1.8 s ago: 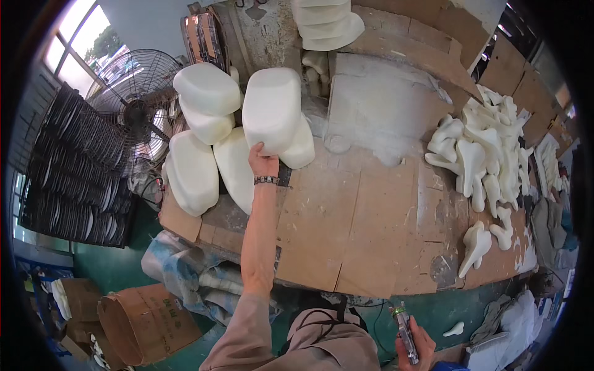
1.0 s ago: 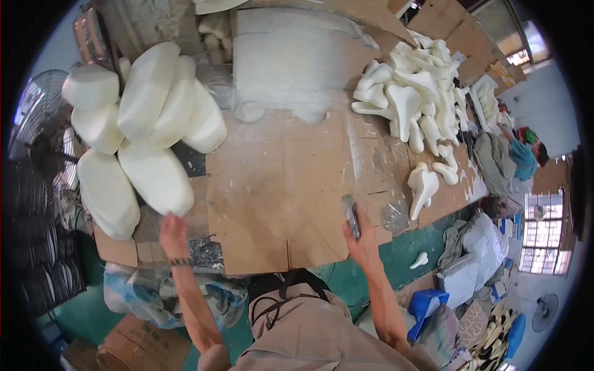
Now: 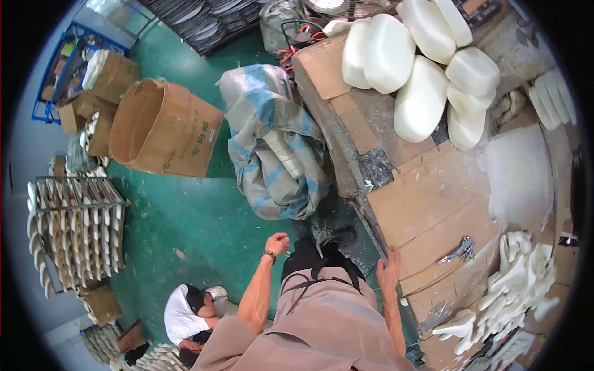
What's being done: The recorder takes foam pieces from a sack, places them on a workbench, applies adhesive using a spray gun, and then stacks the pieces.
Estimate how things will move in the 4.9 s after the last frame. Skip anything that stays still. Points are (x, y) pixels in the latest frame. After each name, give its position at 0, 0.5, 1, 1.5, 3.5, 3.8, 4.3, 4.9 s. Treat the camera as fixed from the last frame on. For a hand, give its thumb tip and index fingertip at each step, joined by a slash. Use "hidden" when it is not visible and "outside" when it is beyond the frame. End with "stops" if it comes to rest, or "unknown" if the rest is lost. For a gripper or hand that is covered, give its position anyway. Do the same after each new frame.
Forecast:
stack of white foam pads: hidden hidden hidden hidden (261, 91) (259, 93) (257, 128) (261, 119)
left hand: (287, 238)/(286, 234) (244, 248)/(244, 247) (242, 223)/(242, 221) (238, 173)/(239, 172) (261, 94)/(265, 78) (262, 91)/(265, 81) (243, 143)/(237, 128) (240, 155)/(226, 133)
right hand: (382, 260)/(391, 248) (362, 251)/(371, 244) (339, 202)/(344, 200) (318, 182)/(323, 179) (255, 93)/(266, 99) (253, 98)/(263, 105) (278, 147)/(281, 155) (303, 143)/(297, 140)

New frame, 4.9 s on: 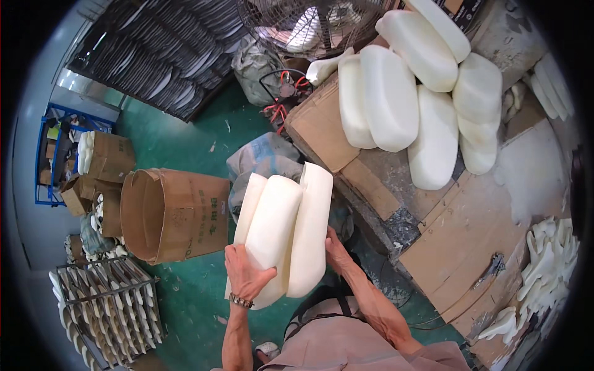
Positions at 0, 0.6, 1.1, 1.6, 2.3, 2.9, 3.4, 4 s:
stack of white foam pads: (280, 234) (372, 285) (456, 299) (455, 301) (480, 260) (485, 257) (480, 258) (480, 258)
grey woven sack with blue stripes: (263, 162) (263, 162) (263, 162) (263, 162) (263, 162) (263, 162) (263, 162) (297, 208)
left hand: (270, 268)/(248, 250) (353, 315)/(336, 299) (439, 278)/(437, 261) (461, 270)/(448, 265) (454, 244)/(447, 242) (473, 252)/(460, 241) (346, 277)/(345, 272) (310, 240)/(298, 232)
right hand: (329, 241)/(318, 226) (410, 299)/(400, 280) (486, 306)/(486, 288) (464, 307)/(456, 294) (493, 265)/(501, 262) (496, 263)/(501, 258) (496, 276)/(511, 271) (313, 258)/(312, 246)

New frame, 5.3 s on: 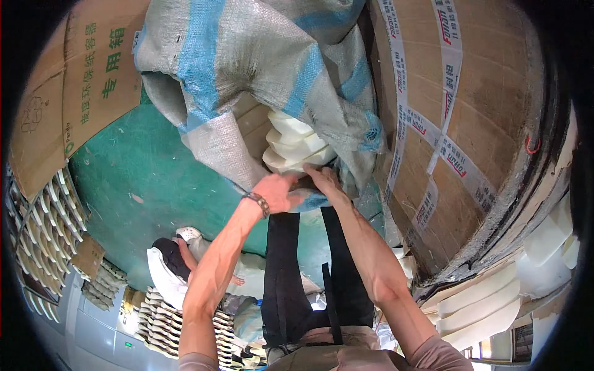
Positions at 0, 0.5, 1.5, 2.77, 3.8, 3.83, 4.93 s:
stack of white foam pads: (295, 144) (304, 149) outside (470, 353) (480, 362) (481, 361) (486, 330)
grey woven sack with blue stripes: (269, 83) (240, 33) stops
left hand: (292, 194)/(292, 180) (295, 136)/(294, 118) outside (481, 341)/(491, 325) unknown
right hand: (304, 166)/(319, 168) (314, 158)/(334, 155) outside outside outside outside outside/(472, 368)

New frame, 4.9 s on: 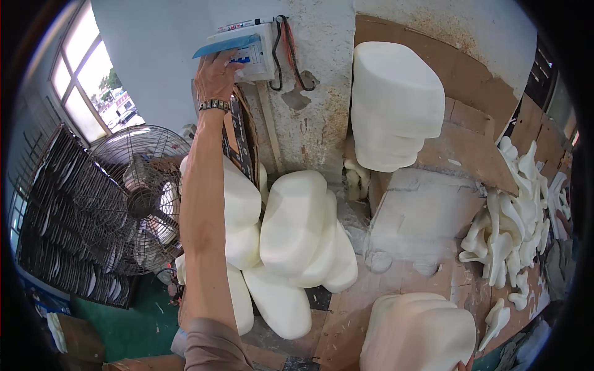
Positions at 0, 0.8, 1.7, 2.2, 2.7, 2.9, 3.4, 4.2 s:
metal spray gun: hidden hidden hidden hidden hidden hidden (455, 345) (435, 340)
stack of white foam pads: (429, 339) (422, 362) (426, 336) (427, 343) (421, 366) outside outside outside
blue breaker box cover: (226, 45) (220, 49) (226, 47) (224, 47) (238, 57) stops
left hand: (239, 62)/(234, 50) (238, 64)/(225, 60) (239, 72)/(235, 56) (226, 73)/(213, 43) (251, 132)/(245, 102) (316, 245)/(313, 218) outside outside/(444, 368)
right hand: outside/(463, 364) outside/(453, 368) outside/(461, 363) outside/(459, 364) outside/(455, 366) outside/(456, 363) (450, 363)/(455, 348) (430, 354)/(433, 349)

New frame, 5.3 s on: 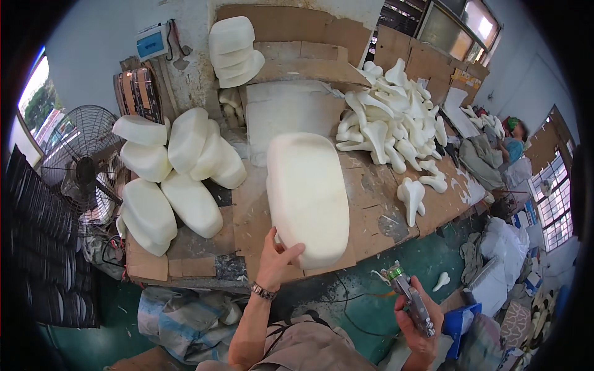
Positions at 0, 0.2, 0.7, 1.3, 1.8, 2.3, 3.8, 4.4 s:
metal spray gun: (408, 297) (413, 297) (420, 302) (419, 325) (422, 329) (428, 328) (417, 313) (403, 315)
white foam seat pad: (309, 198) (311, 197) (312, 199) (306, 200) (308, 201) (308, 200) (247, 172) (185, 147)
left hand: (300, 245)/(278, 228) (302, 242)/(281, 228) (298, 242)/(282, 231) (289, 255)/(292, 251) (291, 254)/(294, 250) (292, 256)/(293, 251) (234, 235)/(231, 218) (297, 242)/(281, 229)
right hand: (400, 315)/(415, 277) (402, 316)/(418, 278) (405, 323)/(421, 288) (411, 337)/(426, 307) (414, 338)/(431, 313) (415, 347)/(424, 323) (412, 319)/(417, 294) (399, 323)/(407, 297)

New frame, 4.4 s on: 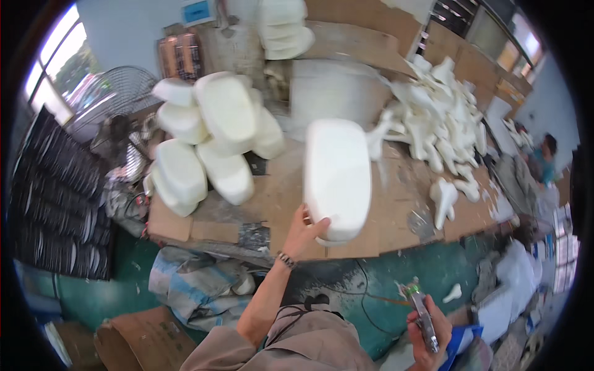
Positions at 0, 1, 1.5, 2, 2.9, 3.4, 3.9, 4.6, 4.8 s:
metal spray gun: (420, 313) (435, 299) (450, 288) (415, 256) (387, 225) (380, 196) (376, 203) (376, 203) hidden
white foam seat pad: (227, 109) (227, 109) (227, 109) (299, 119) (225, 98) stops
white foam seat pad: (338, 178) (343, 179) (353, 179) (447, 211) (447, 211) (447, 211) (440, 217) (409, 185) (387, 173)
left hand: (327, 220)/(313, 206) (311, 222)/(310, 217) (317, 227)/(319, 224) (291, 161)/(295, 156) (203, 130)/(207, 127) (290, 195)/(283, 187) (306, 201)/(292, 192) (320, 195)/(305, 190) (321, 194)/(306, 189)
right hand: (413, 322)/(426, 296) (427, 310)/(440, 285) (442, 298)/(453, 274) (410, 264)/(419, 246) (382, 233)/(389, 219) (369, 214)/(380, 202) (451, 241)/(441, 243) (426, 228)/(417, 223) (411, 221)/(401, 216)

